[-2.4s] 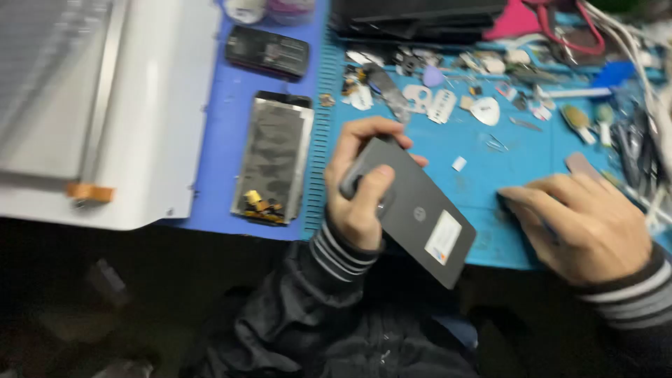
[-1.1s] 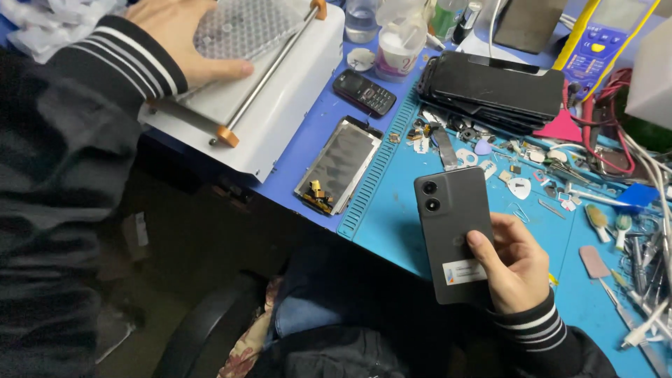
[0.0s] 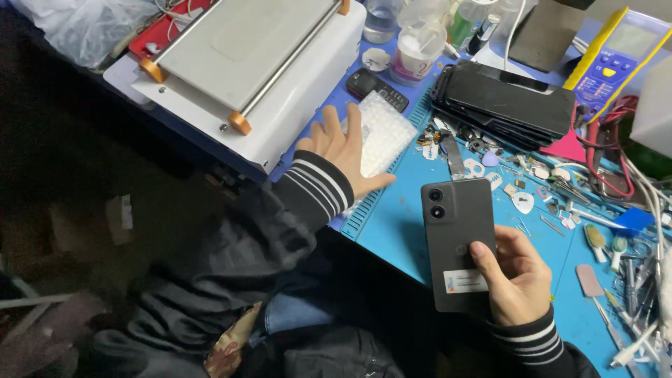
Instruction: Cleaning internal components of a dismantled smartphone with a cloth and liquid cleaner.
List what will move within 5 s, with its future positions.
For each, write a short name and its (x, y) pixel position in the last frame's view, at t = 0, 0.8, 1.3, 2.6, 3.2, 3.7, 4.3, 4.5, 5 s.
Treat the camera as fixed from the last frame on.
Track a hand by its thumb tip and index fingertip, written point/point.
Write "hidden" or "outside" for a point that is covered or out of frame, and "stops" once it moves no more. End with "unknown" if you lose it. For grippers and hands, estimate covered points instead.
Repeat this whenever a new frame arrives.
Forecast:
dark grey Motorola smartphone: (460, 246) (467, 249) (461, 248) (471, 227) (455, 235) (461, 225) stops
bubble wrap pouch with circuit board: (380, 134) (361, 164) stops
razor blade with yellow tape: (565, 301) (565, 301) (565, 301) (565, 301) (565, 301) (565, 301) (565, 301) (550, 299) (544, 297)
left hand: (392, 176)/(346, 102) (290, 203)/(248, 162) (290, 201)/(253, 166) (469, 202)/(486, 198) (460, 208)/(477, 194) (468, 217)/(482, 192) (426, 177)/(483, 173) stops
right hand: (477, 248)/(480, 229) (480, 248)/(489, 231) (476, 249)/(481, 229) (500, 261)/(501, 238) (493, 282)/(487, 254) (494, 260)/(493, 234) (526, 308)/(565, 288) (523, 308)/(552, 298) (521, 311)/(545, 308)

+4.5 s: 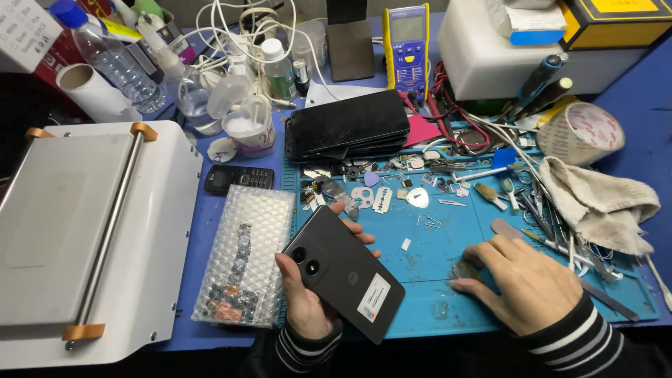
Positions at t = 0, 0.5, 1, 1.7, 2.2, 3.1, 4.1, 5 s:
dark grey Motorola smartphone: (343, 275) (343, 273) (341, 272) (342, 275) (352, 286) (357, 276) (354, 271) (352, 271)
razor blade with yellow tape: (464, 272) (462, 269) (457, 269) (443, 252) (431, 252) (408, 251) (380, 245) (379, 247)
left hand: (276, 257)/(340, 205) (281, 255)/(338, 205) (275, 255)/(333, 202) (259, 247)/(325, 211) (273, 267)/(334, 224) (287, 256)/(338, 219) (286, 257)/(336, 219) (274, 259)/(336, 219)
right hand: (457, 286)/(472, 259) (460, 287)/(475, 268) (459, 283)/(461, 264) (447, 267)/(442, 244) (437, 271)/(439, 262) (412, 265)/(414, 251) (393, 260)/(393, 252) (394, 265)/(393, 253)

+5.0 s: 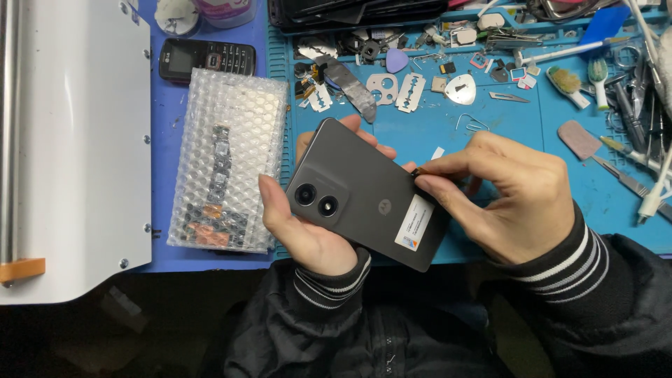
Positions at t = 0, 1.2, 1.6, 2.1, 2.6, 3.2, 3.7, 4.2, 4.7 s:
dark grey Motorola smartphone: (370, 195) (371, 200) (365, 201) (362, 200) (365, 203) (369, 205) (374, 203) (376, 205) (381, 212)
razor blade with yellow tape: (418, 173) (420, 176) (401, 151) (379, 124) (380, 134) (403, 151) (432, 175) (449, 198) (460, 212)
left hand: (263, 179)/(348, 122) (288, 178)/(330, 116) (290, 188)/(337, 121) (267, 205)/(334, 117) (279, 189)/(337, 127) (290, 182)/(339, 126) (293, 173)/(338, 123) (294, 175)/(337, 125) (304, 171)/(338, 127)
right hand: (424, 185)/(425, 171) (425, 185)/(430, 179) (386, 153)/(390, 151) (353, 128)/(362, 125) (356, 134)/(366, 130) (382, 153)/(386, 151) (417, 180)/(420, 179) (452, 206)/(454, 201) (467, 220)/(470, 221)

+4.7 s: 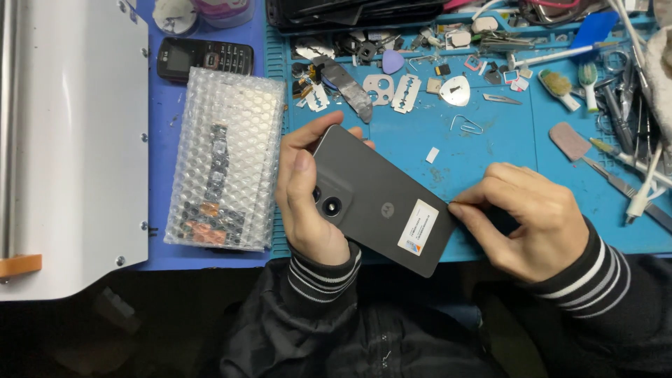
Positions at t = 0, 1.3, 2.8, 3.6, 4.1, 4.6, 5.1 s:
dark grey Motorola smartphone: (378, 202) (378, 221) (370, 192) (372, 191) (390, 190) (400, 192) (390, 197)
razor blade with yellow tape: (454, 204) hidden hidden (408, 141) hidden hidden hidden
left hand: (303, 160)/(336, 117) (309, 168)/(338, 126) (303, 157)/(332, 115) (312, 158)/(336, 117) (316, 155)/(337, 117) (318, 156)/(339, 118) (304, 159)/(333, 117)
right hand: (460, 211)/(464, 211) (405, 177)/(406, 176) (423, 185)/(430, 184) (383, 147)/(391, 151) (440, 193)/(447, 198) (462, 208)/(467, 215) (483, 202)/(490, 201)

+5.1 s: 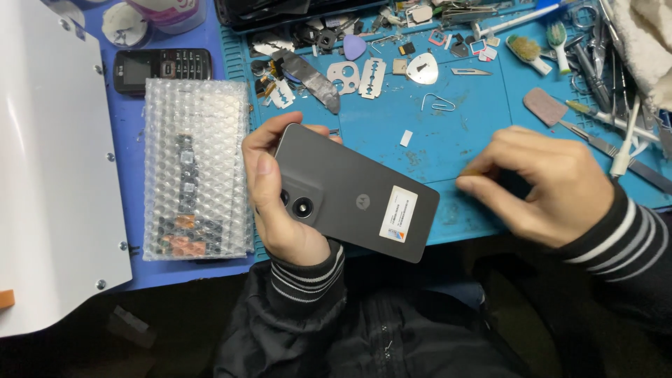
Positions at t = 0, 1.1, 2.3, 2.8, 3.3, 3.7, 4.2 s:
dark grey Motorola smartphone: (355, 194) (382, 209) (406, 192) stops
flat dark metal pry tool: (312, 81) (299, 63) (491, 124) (487, 114) (420, 121) (502, 149) (540, 179)
stained white cloth: (645, 47) (645, 47) (645, 47) (645, 47) outside outside (636, 258)
left hand: (266, 164)/(294, 116) (360, 232)/(301, 153) (477, 119)/(470, 116) (459, 121)/(446, 129) (391, 103)/(382, 136) (490, 124)/(472, 141) (583, 170)/(544, 136)
right hand: (466, 185)/(472, 183) (309, 87)/(338, 63) (528, 124)/(541, 114) (564, 87)/(579, 93) outside outside outside

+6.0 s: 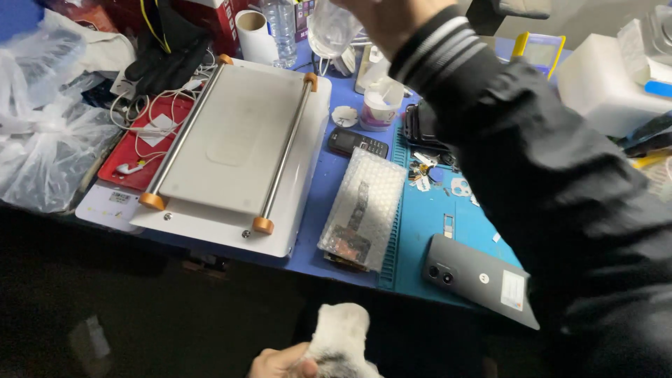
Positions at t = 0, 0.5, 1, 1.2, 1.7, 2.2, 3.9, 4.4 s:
stained white cloth: (341, 341) outside outside outside outside outside (340, 331) (398, 336)
clear spray bottle: (333, 26) (501, 335) outside outside outside outside (337, 80) (337, 80)
left hand: (313, 368)/(325, 352) outside/(289, 374) outside outside outside/(278, 358) outside/(276, 354) (316, 347)/(329, 336) (373, 355)/(386, 356)
right hand: (346, 21)/outside (522, 320)/(462, 258) outside outside outside outside unknown

